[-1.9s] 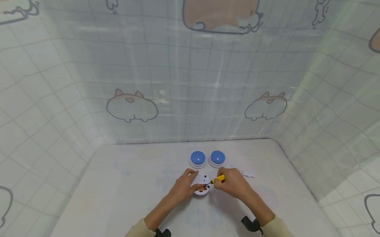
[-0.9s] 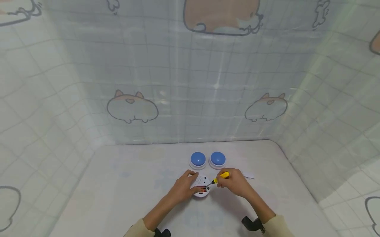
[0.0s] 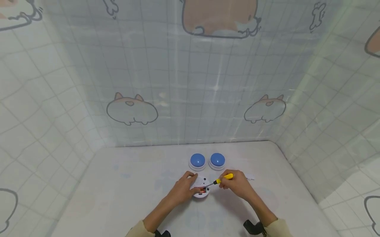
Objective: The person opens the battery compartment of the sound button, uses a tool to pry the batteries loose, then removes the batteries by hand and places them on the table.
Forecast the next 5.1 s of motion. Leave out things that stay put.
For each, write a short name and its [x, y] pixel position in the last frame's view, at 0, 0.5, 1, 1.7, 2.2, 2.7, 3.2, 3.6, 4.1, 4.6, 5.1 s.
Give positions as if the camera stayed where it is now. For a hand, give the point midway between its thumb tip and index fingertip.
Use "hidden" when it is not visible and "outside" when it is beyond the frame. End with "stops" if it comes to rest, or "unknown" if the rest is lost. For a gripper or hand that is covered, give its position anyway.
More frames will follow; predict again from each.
yellow-handled screwdriver: [221, 180] [220, 184] [219, 185] [219, 184] [218, 184] [221, 182] [218, 183] [213, 188] [220, 183] stops
right hand: [215, 181] [213, 186] [212, 188] [212, 188] [212, 190] [215, 185] [211, 188] [206, 193] [212, 187] stops

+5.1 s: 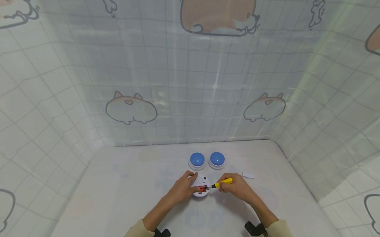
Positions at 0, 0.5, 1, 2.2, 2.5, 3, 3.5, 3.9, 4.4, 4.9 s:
yellow-handled screwdriver: [221, 184] [225, 191] [228, 195] [237, 191] [237, 190] [237, 191] [237, 191] [243, 193] stops
right hand: [214, 187] [215, 187] [223, 191] [235, 195] [235, 194] [235, 195] [228, 193] [207, 190] [199, 193] [199, 193]

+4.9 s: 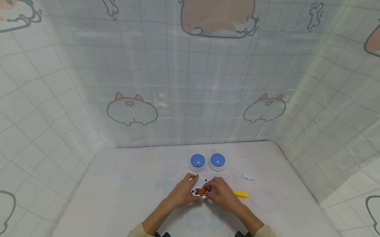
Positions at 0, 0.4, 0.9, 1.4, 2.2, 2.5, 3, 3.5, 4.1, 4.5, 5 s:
red battery: [201, 190] [201, 189] [201, 189] [205, 187] [229, 186] [242, 187] [259, 190] [269, 187] [274, 185] stops
right hand: [199, 193] [202, 191] [200, 190] [206, 188] [229, 187] [242, 188] [260, 192] [270, 189] [274, 187] [274, 187] [270, 183]

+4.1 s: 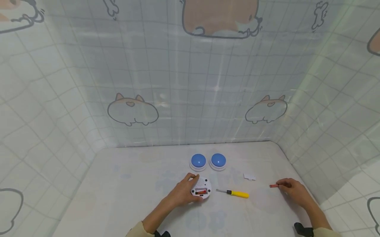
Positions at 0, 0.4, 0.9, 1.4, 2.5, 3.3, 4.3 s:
white and pink sound button with open battery compartment: [201, 188] [201, 189] [201, 189] [202, 189] [200, 188] [200, 188] [186, 182]
red battery: [201, 192] [201, 192] [201, 192] [201, 192] [201, 193] [201, 193] [226, 186]
left hand: [196, 189] [196, 189] [196, 190] [197, 190] [196, 189] [197, 189] [180, 182]
right hand: [275, 187] [274, 187] [271, 183] [242, 178] [199, 196] [198, 195] [224, 188]

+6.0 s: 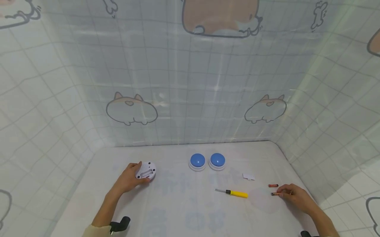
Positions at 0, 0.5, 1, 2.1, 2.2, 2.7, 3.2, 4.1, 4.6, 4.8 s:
blue and white sound button: [198, 161] [198, 161] [198, 161] [198, 163] [197, 163] [198, 163] [197, 165] [198, 181] stops
left hand: [139, 173] [135, 170] [165, 166] [188, 168] [188, 167] [188, 166] [188, 169] [187, 187] stops
right hand: [275, 196] [268, 191] [234, 180] [198, 171] [198, 170] [197, 167] [197, 169] [198, 186] [200, 188] [201, 188]

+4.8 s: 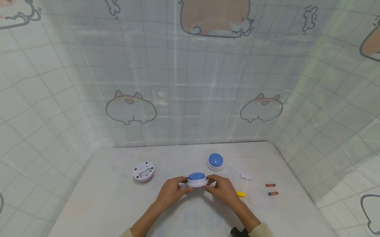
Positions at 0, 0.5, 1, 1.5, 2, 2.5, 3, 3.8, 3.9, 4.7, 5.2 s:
right hand: [199, 185] [199, 184] [198, 182] [198, 181] [198, 181] [197, 182] [199, 180] [200, 179] [199, 179] [199, 178] [196, 177]

